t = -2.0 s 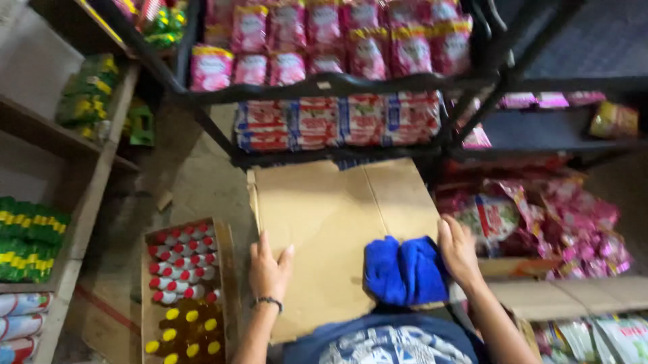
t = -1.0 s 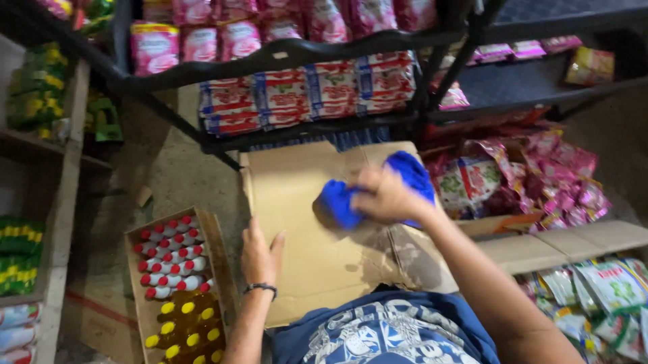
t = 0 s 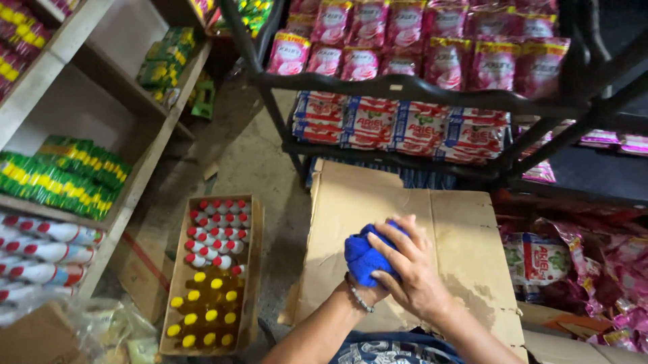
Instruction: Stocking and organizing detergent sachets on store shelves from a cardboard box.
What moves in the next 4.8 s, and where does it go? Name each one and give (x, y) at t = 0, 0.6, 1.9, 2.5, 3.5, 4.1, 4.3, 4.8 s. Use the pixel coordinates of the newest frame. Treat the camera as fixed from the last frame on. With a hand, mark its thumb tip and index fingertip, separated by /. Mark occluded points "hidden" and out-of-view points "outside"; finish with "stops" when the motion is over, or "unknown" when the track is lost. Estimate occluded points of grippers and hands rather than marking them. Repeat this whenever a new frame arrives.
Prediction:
blue cloth: (373, 253) (418, 225) (437, 232) (416, 210) (458, 190) (439, 181) (425, 182) (487, 190)
flat cardboard sheet: (405, 253) (405, 253) (405, 253) (405, 253) (405, 253) (405, 253) (405, 253) (408, 227)
left hand: (377, 227)/(410, 218) (385, 232)/(392, 215) (366, 237)/(369, 223) (404, 243)/(380, 170) (471, 257)/(473, 196) (427, 214)/(424, 184) (407, 210)/(413, 203) (425, 225)/(426, 216)
right hand: (371, 272)/(368, 236) (449, 210)/(461, 181) (494, 212)/(479, 205) (400, 204)/(401, 194) (470, 199)/(482, 163) (456, 192)/(485, 154) (446, 190)/(472, 155) (513, 190)/(536, 162)

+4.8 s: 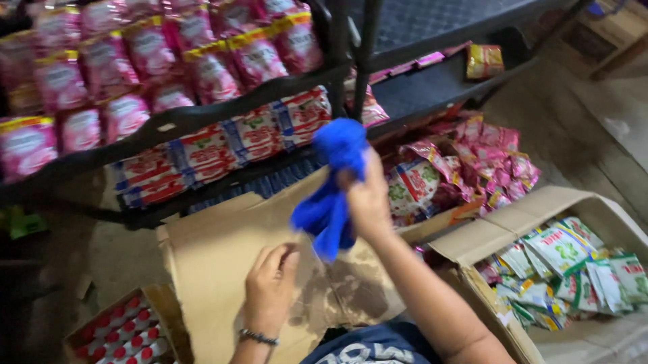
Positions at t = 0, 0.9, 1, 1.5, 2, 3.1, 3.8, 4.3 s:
blue cloth: (332, 187) (394, 232) (392, 227) (385, 220) stops
flat cardboard sheet: (278, 273) (267, 267) (268, 266) (263, 270) (253, 266) (274, 252) (261, 265) (250, 283)
small pink sachet: hidden hidden hidden hidden (407, 261) (428, 267) (412, 249) hidden
left hand: (297, 257)/(294, 246) (215, 295)/(203, 288) (215, 297)/(202, 290) (222, 300)/(210, 294) (234, 296)/(225, 285) (308, 328)/(293, 277) (320, 339)/(327, 287) (306, 327)/(321, 291)
right hand: (347, 181)/(350, 146) (388, 234)/(395, 210) (383, 232)/(393, 207) (388, 239)/(389, 222) (413, 258)/(415, 257) (403, 229)/(399, 233) (407, 252)/(405, 255) (370, 223)/(361, 236)

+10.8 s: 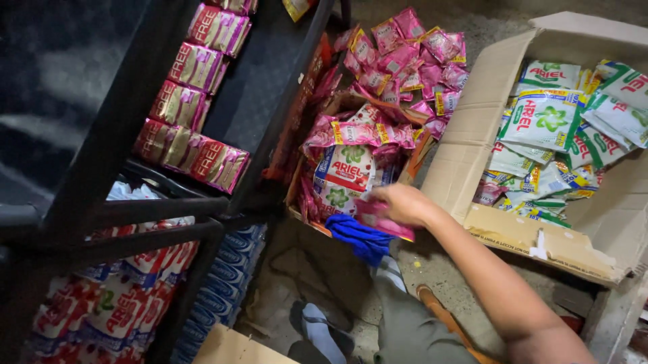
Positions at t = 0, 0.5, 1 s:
pink detergent sachet: (381, 217) (325, 217) (325, 217)
right hand: (380, 215)/(370, 204) (390, 269)/(390, 256) (488, 327)/(494, 335)

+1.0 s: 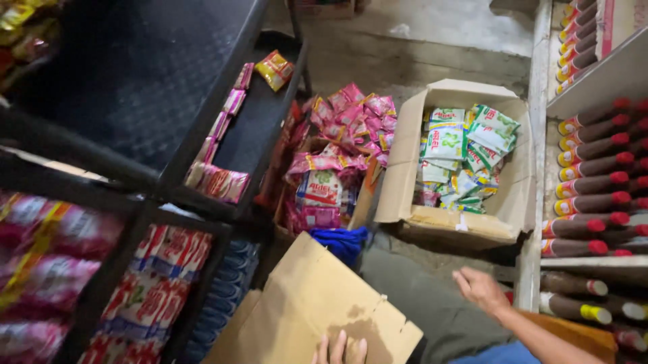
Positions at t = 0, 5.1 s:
flat cardboard sheet: (309, 308) (271, 256)
left hand: (367, 345)/(362, 341) (337, 259)/(341, 255)
right hand: (458, 276)/(464, 283) (343, 133)/(345, 135)

